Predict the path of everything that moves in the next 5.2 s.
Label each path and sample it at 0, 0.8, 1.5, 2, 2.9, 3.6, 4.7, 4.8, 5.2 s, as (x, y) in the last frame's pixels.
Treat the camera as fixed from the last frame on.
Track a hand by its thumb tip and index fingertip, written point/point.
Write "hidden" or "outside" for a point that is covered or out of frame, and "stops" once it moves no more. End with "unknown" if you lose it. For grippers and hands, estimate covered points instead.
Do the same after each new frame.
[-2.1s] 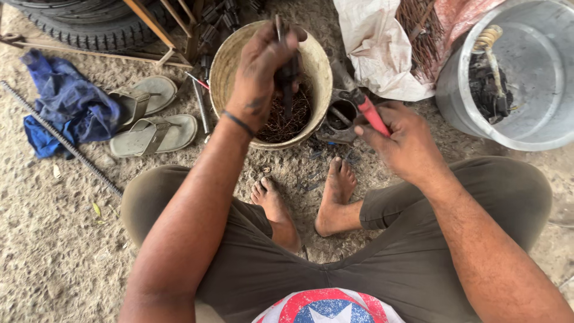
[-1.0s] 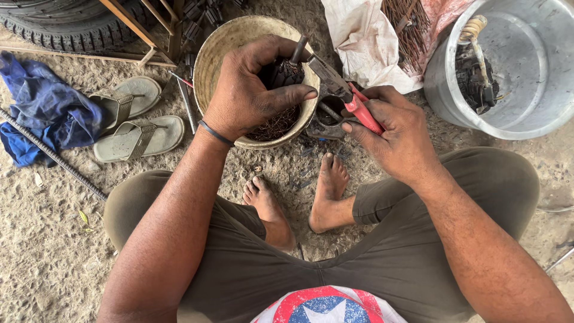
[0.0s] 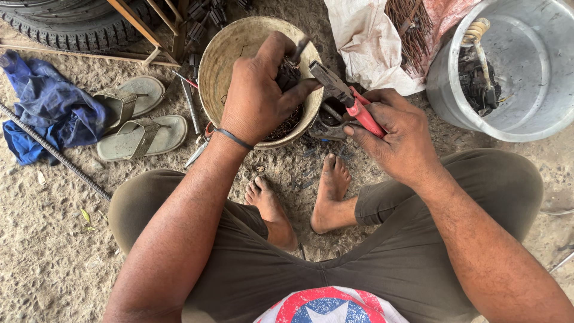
red-handled pliers: (352, 102) (355, 99) (354, 97) (352, 96) (364, 91) (353, 93) (354, 99) stops
left hand: (316, 85)/(292, 58) (320, 89)/(303, 51) (310, 89)/(298, 53) (306, 86)/(296, 57) (289, 69)/(299, 47) (302, 85)/(302, 53) (304, 84)/(309, 48) stops
right hand: (345, 134)/(351, 112) (348, 128)/(358, 117) (360, 125)/(373, 111) (360, 126)/(372, 107) (355, 118)/(364, 102) (363, 124)/(376, 104) (353, 127)/(360, 103) (353, 129)/(361, 104) (355, 131)/(363, 110)

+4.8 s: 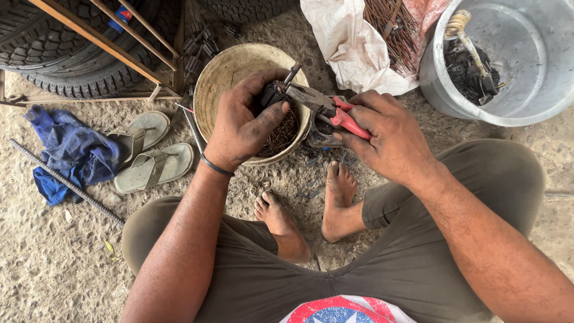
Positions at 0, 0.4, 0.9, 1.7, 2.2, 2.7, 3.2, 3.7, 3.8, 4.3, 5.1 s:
red-handled pliers: (335, 113) (335, 115) (328, 126) (345, 112) (326, 132) (319, 140) (324, 139) (398, 89) (372, 104) (349, 124) (348, 114)
small black motor armature with copper windings: (273, 94) (273, 96) (268, 89) (280, 92) (279, 84) (254, 81) (249, 78) (276, 96) (277, 95) (274, 97) (282, 105)
left hand: (286, 109)/(284, 76) (288, 107)/(284, 76) (262, 84)/(273, 61) (298, 104)/(290, 69) (255, 76)/(280, 55) (236, 73)/(247, 58) (237, 77)/(243, 52) (291, 114)/(284, 72) (287, 113)/(282, 71) (294, 115)/(280, 77) (303, 123)/(296, 81)
right hand: (340, 141)/(344, 117) (343, 143)/(348, 121) (324, 154)/(335, 149) (351, 141)/(361, 122) (325, 159)/(324, 165) (319, 168)/(316, 152) (321, 165)/(327, 158) (376, 112)/(379, 111) (359, 129)/(366, 125) (342, 152)/(350, 133) (351, 140)/(361, 119)

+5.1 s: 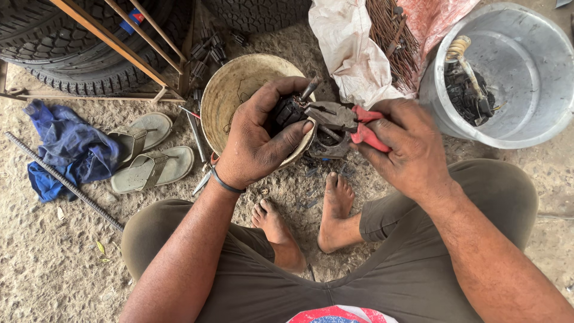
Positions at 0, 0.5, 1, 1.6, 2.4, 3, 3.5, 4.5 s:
red-handled pliers: (353, 122) (357, 128) (349, 129) (349, 134) (337, 158) (321, 160) (343, 156) (324, 140)
small black motor armature with copper windings: (291, 110) (290, 119) (293, 115) (293, 117) (301, 111) (255, 86) (262, 93) (245, 101)
left hand: (311, 129)/(306, 87) (315, 133)/(311, 98) (313, 129)/(304, 89) (305, 130)/(298, 100) (299, 123)/(306, 92) (243, 76)/(249, 65) (271, 97)/(254, 69) (232, 76)/(247, 68)
right hand: (354, 148)/(366, 128) (368, 149)/(375, 130) (349, 155)/(356, 135) (356, 159)/(363, 142) (346, 192)/(338, 192) (326, 184)/(323, 175) (337, 182)/(342, 168) (329, 163)/(335, 151)

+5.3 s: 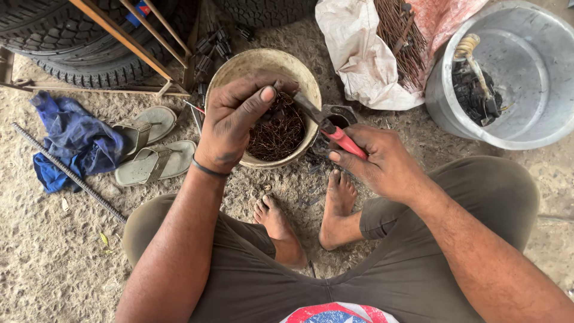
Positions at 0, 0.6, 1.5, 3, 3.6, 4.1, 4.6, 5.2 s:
red-handled pliers: (332, 131) (332, 129) (305, 141) (402, 104) (324, 124) (323, 134) (315, 145) (309, 133)
small black motor armature with copper windings: (276, 102) (286, 102) (271, 92) (221, 89) (265, 115) (278, 115) (247, 103) (258, 98)
left hand: (270, 91)/(287, 83) (299, 99)/(304, 85) (252, 67)/(279, 65) (210, 56)/(220, 58) (259, 77)/(273, 96) (276, 82)/(288, 96) (217, 62)/(255, 70) (265, 88)/(271, 79)
right hand: (333, 157)/(339, 145) (332, 152)/(339, 147) (314, 165)/(291, 152) (373, 132)/(376, 126) (327, 155)/(332, 131) (320, 154)/(328, 160) (324, 164)/(327, 151) (313, 160)/(323, 160)

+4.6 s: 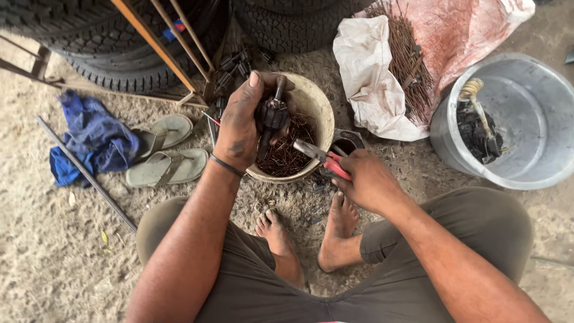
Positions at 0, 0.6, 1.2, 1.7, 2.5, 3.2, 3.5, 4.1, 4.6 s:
red-handled pliers: (327, 161) (324, 149) (322, 157) (329, 156) (383, 132) (394, 134) (335, 173) (364, 169) (381, 145)
small black motor armature with copper windings: (273, 114) (282, 111) (282, 108) (256, 93) (289, 126) (288, 103) (275, 95) (218, 87) (261, 109)
left hand: (252, 76)/(284, 86) (290, 102)/(296, 95) (280, 91)/(283, 92) (240, 70)/(259, 77) (296, 104)/(310, 98) (301, 110)/(294, 82) (285, 99)/(273, 74) (201, 60)/(218, 63) (265, 98)/(276, 83)
right hand: (334, 179)/(338, 168) (326, 173)/(335, 175) (318, 180)/(330, 179) (326, 183)/(335, 176) (373, 149)/(386, 154) (377, 156)/(386, 155) (335, 189)/(346, 182) (359, 188)/(362, 169) (386, 145)/(401, 143)

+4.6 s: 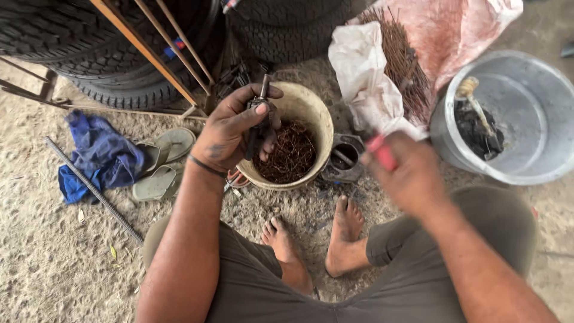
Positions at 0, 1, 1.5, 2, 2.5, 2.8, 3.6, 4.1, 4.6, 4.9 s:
red-handled pliers: (378, 149) (400, 164) (460, 117) (474, 164) (412, 136) (408, 137) (355, 162) (336, 157) (346, 134) (336, 138)
small black motor armature with copper windings: (259, 115) (222, 100) (203, 88) (167, 94) (296, 117) (295, 102) (296, 123) (281, 116) (282, 92) (287, 107)
left hand: (263, 104)/(273, 89) (206, 79)/(218, 85) (184, 72)/(197, 74) (174, 69)/(168, 74) (306, 118)/(292, 96) (306, 102)/(304, 90) (304, 124)/(298, 117) (287, 135)/(285, 123) (295, 102)/(291, 83) (302, 124)/(300, 91)
right hand: (382, 149)/(397, 147) (391, 172)/(402, 163) (433, 136)/(437, 147) (421, 115)/(425, 116) (397, 144)/(408, 130) (375, 151)/(377, 138) (352, 174)/(355, 157) (340, 176)/(350, 168) (341, 154)/(354, 159) (337, 162)/(347, 160)

